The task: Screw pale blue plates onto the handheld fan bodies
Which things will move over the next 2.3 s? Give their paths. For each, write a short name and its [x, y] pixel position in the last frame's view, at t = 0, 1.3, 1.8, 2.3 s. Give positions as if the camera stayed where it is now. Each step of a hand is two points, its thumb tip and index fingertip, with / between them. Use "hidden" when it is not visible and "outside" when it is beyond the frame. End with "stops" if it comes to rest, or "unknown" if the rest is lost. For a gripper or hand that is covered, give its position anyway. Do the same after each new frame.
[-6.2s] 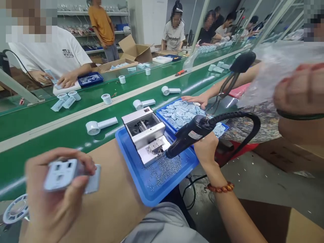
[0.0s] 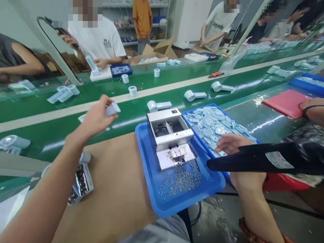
pale blue handheld fan body: [103, 113] [122, 120] stops
pale blue handheld fan body: hidden hidden [33, 113] [69, 156]
right hand: [239, 143]/[221, 138] [216, 146]/[209, 138] unknown

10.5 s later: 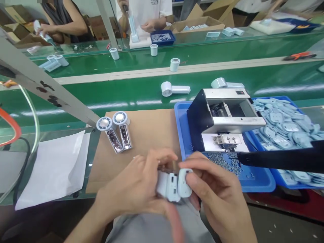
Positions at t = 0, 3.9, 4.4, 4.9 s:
pale blue handheld fan body: [166, 185] [193, 161] [192, 159] [187, 119]
black electric screwdriver: [286, 161] hidden hidden outside
small pale blue plate: [184, 183] [205, 162] [204, 159] [183, 122]
left hand: [191, 236]/[173, 160] [227, 177]/[210, 153] [223, 172]/[209, 151] [188, 130]/[179, 113]

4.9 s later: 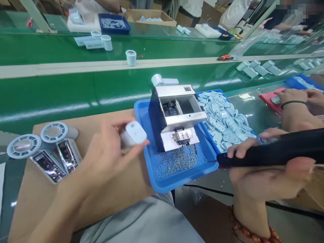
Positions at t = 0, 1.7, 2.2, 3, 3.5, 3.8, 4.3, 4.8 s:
pale blue handheld fan body: [129, 136] [127, 88] stops
pair of open fan bodies: [48, 151] [65, 156] [115, 159] [120, 180] [124, 188] [126, 188] [127, 176] [127, 178]
black electric screwdriver: [276, 151] [244, 142] stops
small pale blue plate: hidden hidden hidden hidden [131, 171] [133, 170] [137, 158] [137, 159]
small pale blue plate: hidden hidden hidden hidden [159, 165] [156, 168] [157, 159] [144, 176]
left hand: [143, 141]/[130, 123] [75, 162]/[91, 138] [127, 160]/[116, 139] [152, 183]/[126, 154] [157, 213]/[122, 157] [160, 215]/[127, 174] [159, 200]/[132, 170] [151, 208]/[135, 165]
right hand: [305, 155]/[297, 119] [208, 116]/[212, 118] [219, 105]/[220, 108] unknown

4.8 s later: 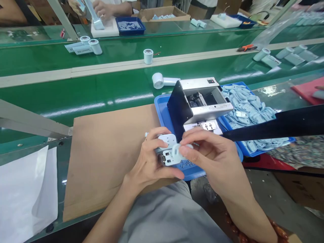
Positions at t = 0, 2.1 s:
black electric screwdriver: [278, 126] [277, 158]
small pale blue plate: [168, 141] [179, 141]
small pale blue plate: [178, 153] [184, 156]
left hand: [184, 182]/[167, 145] [201, 173]/[180, 147]
right hand: [177, 145]/[182, 146] [192, 69]/[192, 77]

